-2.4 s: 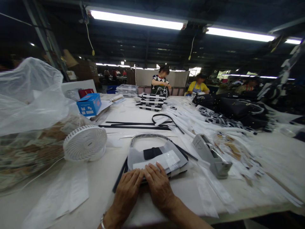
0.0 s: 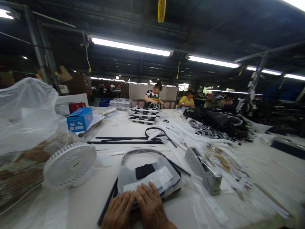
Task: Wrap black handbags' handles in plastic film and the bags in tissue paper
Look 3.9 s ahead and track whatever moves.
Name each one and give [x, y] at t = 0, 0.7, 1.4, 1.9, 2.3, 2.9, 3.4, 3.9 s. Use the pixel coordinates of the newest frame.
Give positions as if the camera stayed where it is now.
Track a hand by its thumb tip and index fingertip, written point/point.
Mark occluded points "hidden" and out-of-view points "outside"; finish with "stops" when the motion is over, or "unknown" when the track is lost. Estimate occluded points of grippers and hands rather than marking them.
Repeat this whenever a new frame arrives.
left hand: [127, 208]/[134, 197] [127, 207]/[134, 197] [126, 208]/[135, 197] [125, 208]/[133, 197] [127, 208]/[135, 197] [124, 209]/[133, 197] [124, 202]/[134, 189] [125, 201]/[134, 190]
right hand: [141, 203]/[135, 193] [141, 203]/[135, 193] [141, 203]/[135, 194] [141, 202]/[135, 194] [140, 203]/[134, 196] [141, 204]/[134, 197] [139, 196]/[134, 190] [136, 204]/[135, 191]

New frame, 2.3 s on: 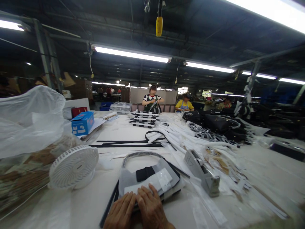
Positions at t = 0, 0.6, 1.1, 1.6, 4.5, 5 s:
black handbag wrapped in tissue paper: [147, 180] [147, 180] [147, 179] [147, 178] [148, 189] [148, 189]
clear plastic film strip: hidden hidden hidden hidden [189, 146] [175, 157]
left hand: [128, 209]/[136, 198] [125, 210]/[134, 199] [125, 203]/[135, 190] [127, 201]/[135, 191] unknown
right hand: [141, 204]/[135, 197] [142, 204]/[135, 198] [139, 197]/[135, 191] [137, 205]/[136, 193] [191, 143]/[192, 141] [173, 154]/[175, 153]

